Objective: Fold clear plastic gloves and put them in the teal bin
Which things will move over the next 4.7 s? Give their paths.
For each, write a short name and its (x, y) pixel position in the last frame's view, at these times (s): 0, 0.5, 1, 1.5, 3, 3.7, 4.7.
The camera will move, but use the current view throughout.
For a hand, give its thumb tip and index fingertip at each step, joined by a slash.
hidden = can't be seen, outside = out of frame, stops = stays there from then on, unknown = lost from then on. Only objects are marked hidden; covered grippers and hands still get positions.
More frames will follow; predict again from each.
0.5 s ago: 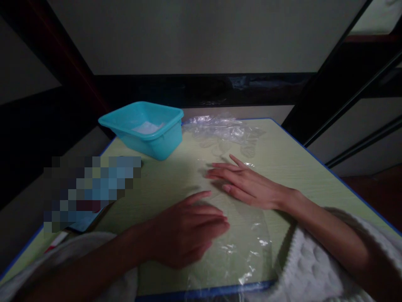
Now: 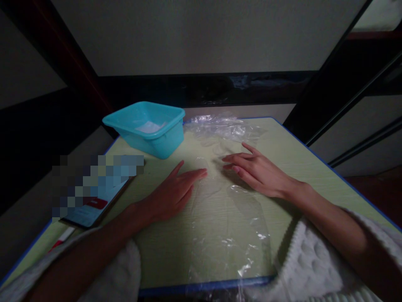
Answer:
left hand: (191, 186)/(208, 176) (185, 184)/(204, 175) (190, 184)/(205, 176) (192, 186)/(206, 176) (198, 214)/(209, 180) (203, 227)/(211, 182) (201, 227)/(208, 172)
right hand: (233, 169)/(222, 166) (227, 183)/(215, 180) (228, 183)/(215, 177) (227, 184)/(215, 179) (227, 183)/(216, 178) (220, 216)/(207, 206) (207, 220)/(203, 204)

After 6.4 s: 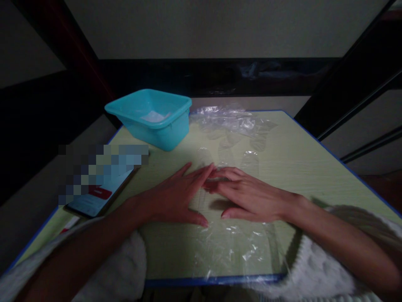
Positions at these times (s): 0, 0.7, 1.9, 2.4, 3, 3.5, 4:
clear plastic glove: (232, 223) (233, 235) (233, 214) (230, 213) (225, 211) (225, 208) (223, 206)
left hand: (207, 229)/(215, 165) (207, 227)/(216, 168) (216, 219)/(222, 182) (211, 218)/(220, 177) (198, 195)/(206, 162) (197, 208)/(207, 173) (199, 204)/(210, 167)
right hand: (221, 222)/(205, 193) (218, 262)/(206, 228) (233, 186)/(224, 160) (225, 183)/(216, 158) (231, 178)/(220, 153) (246, 196)/(228, 160) (267, 275)/(268, 262)

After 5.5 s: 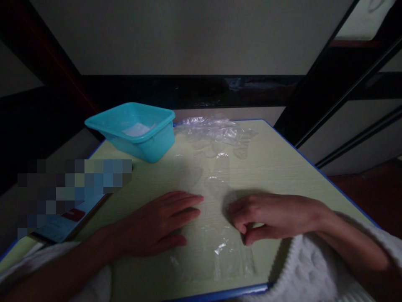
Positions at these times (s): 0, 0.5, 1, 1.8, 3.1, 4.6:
clear plastic glove: (210, 220) (211, 219) (211, 220) (212, 219) (213, 201) (206, 202)
left hand: (188, 244)/(200, 217) (189, 240)/(200, 215) (188, 241)/(201, 215) (191, 241)/(203, 216) outside/(212, 217) (185, 229)/(202, 216)
right hand: (246, 247)/(254, 245) (249, 285)/(238, 243) (274, 291)/(255, 260) (263, 280)/(262, 281) (262, 228)/(267, 234) (240, 222)/(224, 222)

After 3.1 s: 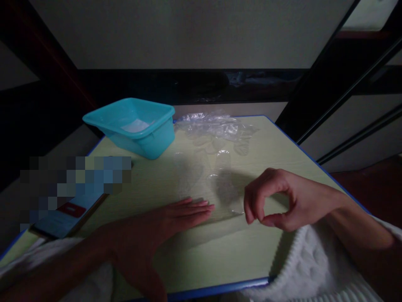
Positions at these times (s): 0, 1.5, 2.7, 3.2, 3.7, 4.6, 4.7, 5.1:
clear plastic glove: (212, 197) (206, 199) (207, 184) (208, 184) (208, 184) (208, 187) stops
left hand: outside/(212, 213) (185, 225)/(202, 213) (183, 185)/(189, 177) (186, 195)/(186, 172) (184, 199)/(180, 167) (186, 209)/(182, 172) stops
right hand: (262, 223)/(266, 229) (240, 218)/(224, 218) (228, 172)/(221, 185) (225, 176)/(221, 166) (233, 196)/(222, 162) (232, 203)/(220, 166) stops

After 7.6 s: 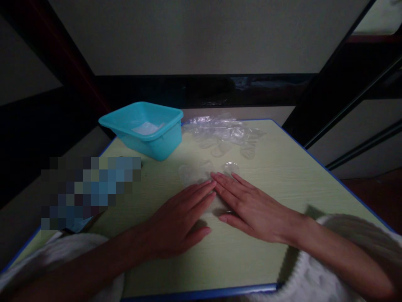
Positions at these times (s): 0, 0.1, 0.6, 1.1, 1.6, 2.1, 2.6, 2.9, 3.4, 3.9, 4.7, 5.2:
clear plastic glove: (214, 191) (214, 192) (214, 192) (214, 192) (213, 189) (211, 190) (212, 190) (213, 189) (215, 189) (214, 189) (215, 181) (226, 195)
left hand: (206, 226)/(218, 195) (208, 229)/(218, 194) (209, 232)/(214, 194) (210, 251)/(224, 208) (203, 205)/(209, 180) (203, 208)/(199, 177) (201, 210)/(197, 176) (198, 209)/(207, 192) (200, 208)/(202, 208) (200, 211)/(201, 208) (191, 196)/(195, 200) (171, 191)/(187, 191)
right hand: (217, 219)/(209, 184) (216, 229)/(210, 185) (216, 229)/(211, 181) (216, 229)/(211, 181) (222, 205)/(215, 171) (221, 211)/(216, 171) (227, 214)/(220, 173) (237, 208)/(223, 181) (239, 211)/(242, 215) (242, 207)/(236, 210) (244, 188)/(238, 189) (271, 178)/(270, 183)

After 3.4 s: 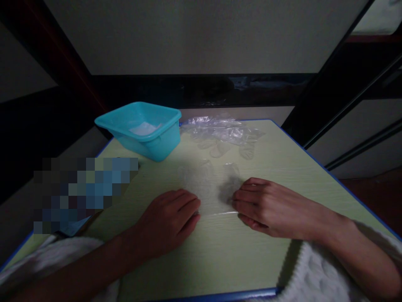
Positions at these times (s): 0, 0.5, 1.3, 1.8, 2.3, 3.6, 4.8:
clear plastic glove: (214, 190) (212, 190) (213, 182) (224, 197) (221, 231) (198, 206) (202, 210)
left hand: (198, 210)/(200, 210) (198, 214)/(199, 210) (189, 197)/(193, 201) (168, 193)/(183, 193) (154, 184)/(157, 182) (181, 177)/(177, 182) (174, 165)/(170, 161)
right hand: (238, 213)/(241, 217) (240, 209)/(235, 212) (243, 189)/(236, 190) (270, 180)/(269, 186) (273, 184)/(280, 189) (224, 187)/(226, 179) (237, 231)/(248, 213)

